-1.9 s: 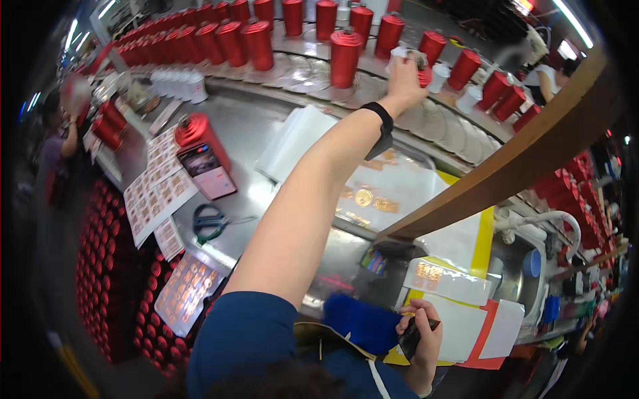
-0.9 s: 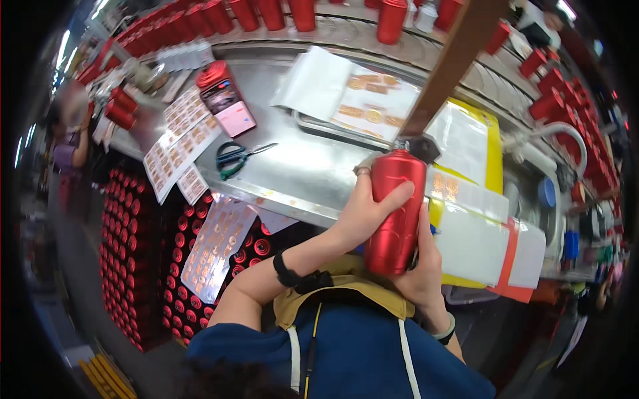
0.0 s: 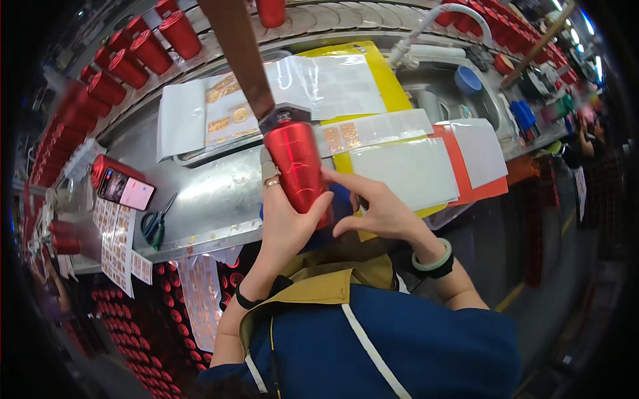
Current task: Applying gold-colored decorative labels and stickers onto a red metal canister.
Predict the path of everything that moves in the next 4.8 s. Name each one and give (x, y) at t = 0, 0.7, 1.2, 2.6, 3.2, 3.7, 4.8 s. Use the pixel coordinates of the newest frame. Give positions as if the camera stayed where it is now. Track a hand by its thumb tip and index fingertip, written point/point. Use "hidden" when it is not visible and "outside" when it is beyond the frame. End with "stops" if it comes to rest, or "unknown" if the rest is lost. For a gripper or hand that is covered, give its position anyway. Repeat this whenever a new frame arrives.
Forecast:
red metal canister: (298, 168) (298, 172) (298, 171) (298, 172) (297, 172) (298, 173) (295, 180)
small black squeegee: (359, 202) hidden hidden hidden (558, 232) hidden hidden
translucent white cover sheet: (407, 175) (397, 178) (400, 178) (405, 174) (550, 178) (496, 207) hidden
left hand: (322, 191)/(276, 150) (317, 191)/(270, 148) (317, 191)/(274, 151) (320, 192)/(277, 151) (317, 190)/(273, 151) (314, 193)/(267, 153) (314, 212)/(263, 167)
right hand: (334, 231)/(327, 172) (438, 183)/(457, 174) (447, 178)/(452, 170) (392, 213)/(393, 214) (574, 211)/(570, 211) (511, 212)/(505, 214) (425, 114)/(441, 118)

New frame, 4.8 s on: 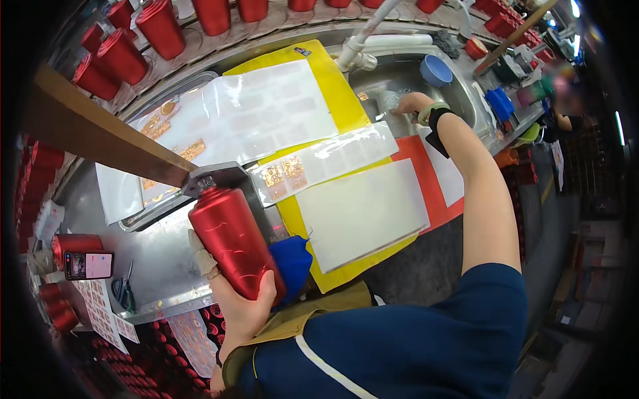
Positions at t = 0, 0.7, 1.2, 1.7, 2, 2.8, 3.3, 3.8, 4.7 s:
small black squeegee: hidden hidden hidden hidden hidden hidden hidden (555, 200) (442, 186)
gold-striped decal sheet: (391, 106) (410, 102) (485, 141) (403, 262) (401, 220) (385, 208) (388, 213) hidden (369, 237)
left hand: (265, 275)/(199, 236) (268, 269)/(200, 229) (266, 256)/(199, 219) unknown
right hand: (387, 113)/(405, 115) (411, 91)/(418, 89) (488, 93)/(493, 83) (393, 174)/(414, 153) (378, 199)/(399, 189) (335, 187)/(344, 177) (346, 180)/(344, 178) (530, 166)/(542, 165) (444, 148)/(432, 145)

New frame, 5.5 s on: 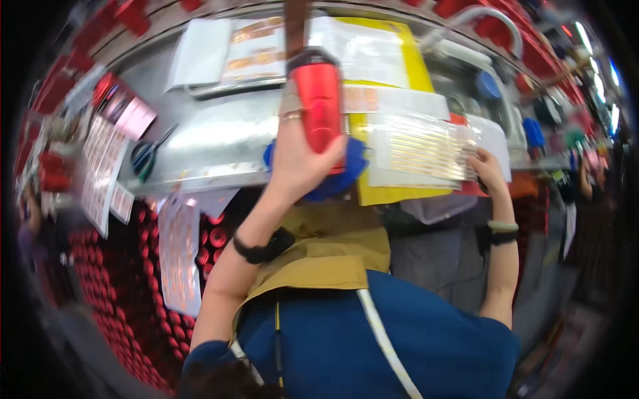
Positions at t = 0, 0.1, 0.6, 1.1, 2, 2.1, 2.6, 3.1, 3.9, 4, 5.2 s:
red metal canister: (321, 113) (330, 109) (333, 109) (334, 109) (322, 109) (333, 105) (348, 102) (352, 83) (350, 87) (351, 87) (346, 89)
small black squeegee: (482, 184) (474, 181) (386, 162) hidden hidden hidden hidden hidden hidden hidden hidden
dark-striped decal sheet: hidden hidden (218, 168) (218, 168) (215, 166) (223, 151) (207, 161) (206, 201) (171, 175) (171, 171) (163, 170)
left hand: (337, 138)/(304, 91) (346, 132)/(309, 82) (255, 209)/(237, 183) (219, 189)/(221, 184) (242, 169)/(232, 169) (250, 157)/(240, 157) (229, 176)/(222, 178) (225, 213)/(218, 210) (197, 179)/(184, 175) (196, 174)/(183, 172) (216, 206)/(209, 202)
right hand: (467, 159)/(467, 151) (488, 161)/(502, 150) (352, 159)/(379, 111) (326, 156)/(355, 108) (321, 156)/(344, 107) (332, 154)/(356, 106) (345, 147)/(370, 101) (353, 126)/(378, 84) (356, 129)/(373, 86) (358, 129)/(375, 87) (352, 132)/(373, 88)

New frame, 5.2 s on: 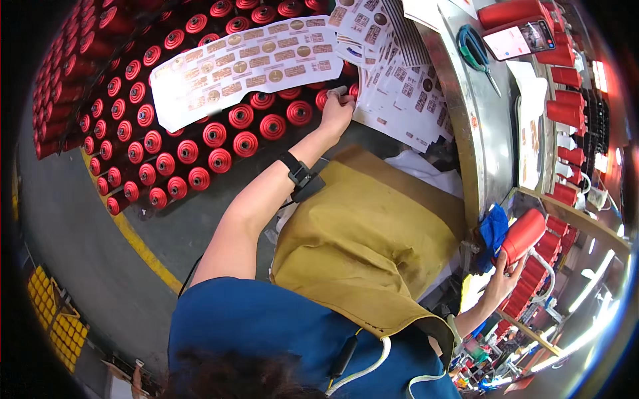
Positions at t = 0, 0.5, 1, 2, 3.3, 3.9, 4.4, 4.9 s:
small black squeegee: hidden hidden hidden hidden (424, 346) (452, 324) (495, 282) hidden
white backing sheet: hidden hidden hidden (475, 310) (452, 345) hidden hidden hidden
stack of gold label sheets: (401, 102) (407, 105) (409, 121) (390, 112) (374, 102) (397, 116) (408, 125) (402, 106)
left hand: (352, 104)/(344, 89) (354, 102)/(346, 88) (338, 92)/(343, 81) (326, 79)/(328, 70) (322, 69)/(321, 59) (342, 86)/(338, 72) (344, 94)/(349, 91) (345, 93)/(342, 81)
right hand: (504, 253)/(523, 251) (502, 252)/(523, 253) (493, 244)/(512, 245) (460, 310)/(461, 312) (445, 347)/(446, 351) (449, 341)/(450, 341) (487, 263)/(519, 260) (496, 252)/(525, 248)

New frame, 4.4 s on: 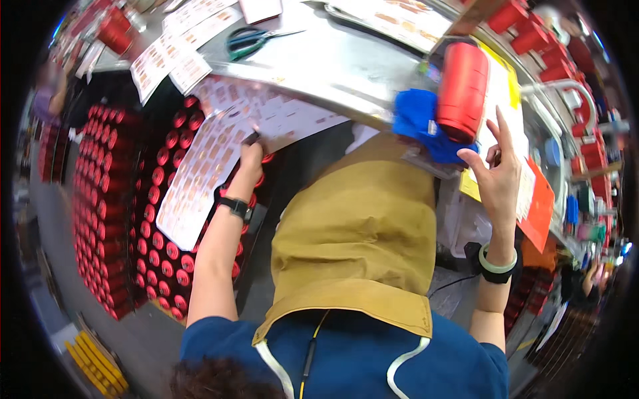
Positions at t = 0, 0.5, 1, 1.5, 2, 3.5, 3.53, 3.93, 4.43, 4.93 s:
red metal canister: (463, 92) (470, 92) (478, 83) (492, 80) (489, 82) (466, 102) stops
stack of gold label sheets: (295, 122) (298, 110) (290, 109) (293, 102) (291, 106) (285, 123) stops
small bunch of gold label sheets: hidden hidden hidden hidden hidden (204, 14) (204, 14) (195, 10) (182, 5) (190, 12)
left hand: (262, 141)/(264, 136) (269, 138)/(264, 132) (280, 128)/(279, 123) (279, 117)/(280, 113) (277, 120)/(278, 115) (181, 38)/(178, 38) (183, 37)/(178, 37) (177, 30)/(173, 34) (173, 30)/(170, 28) (186, 33)/(183, 33)
right hand: (463, 151)/(498, 109) (467, 130)/(491, 93) (484, 125)/(506, 91) (492, 120)/(513, 90) (489, 120)/(510, 86) (457, 153)/(488, 105) (457, 153)/(488, 105) (454, 151)/(488, 104) (459, 148)/(486, 102) (457, 151)/(485, 109)

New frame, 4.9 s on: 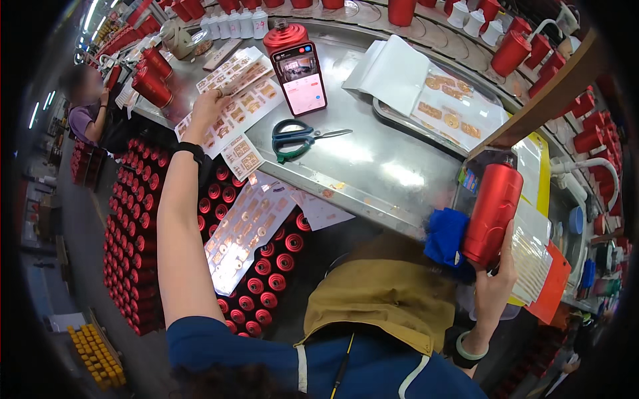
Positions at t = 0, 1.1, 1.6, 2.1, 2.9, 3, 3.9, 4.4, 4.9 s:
small black squeegee: hidden hidden (520, 305) (557, 248) (550, 262) (553, 254) hidden hidden hidden
gold label decal sheet: (243, 80) (236, 31) (568, 259) (570, 230) (577, 227) (577, 227) (577, 227) (563, 230) (568, 229)
small bunch of gold label sheets: (230, 69) hidden (266, 103) stops
left hand: (227, 99)/(223, 97) (213, 182)/(155, 151) (496, 303)/(527, 291) (449, 233)/(467, 204) (469, 261)/(478, 187) (465, 260)/(479, 190) (470, 249)/(474, 192) (463, 269)/(480, 195) (464, 271)/(478, 196)
right hand: (476, 259)/(509, 222) (480, 268)/(519, 227) (548, 282)/(551, 266) (572, 230)/(564, 234) (560, 236)/(551, 224) (561, 232)/(551, 219) (539, 236)/(539, 230) (547, 229)/(544, 221) (522, 209)/(521, 205)

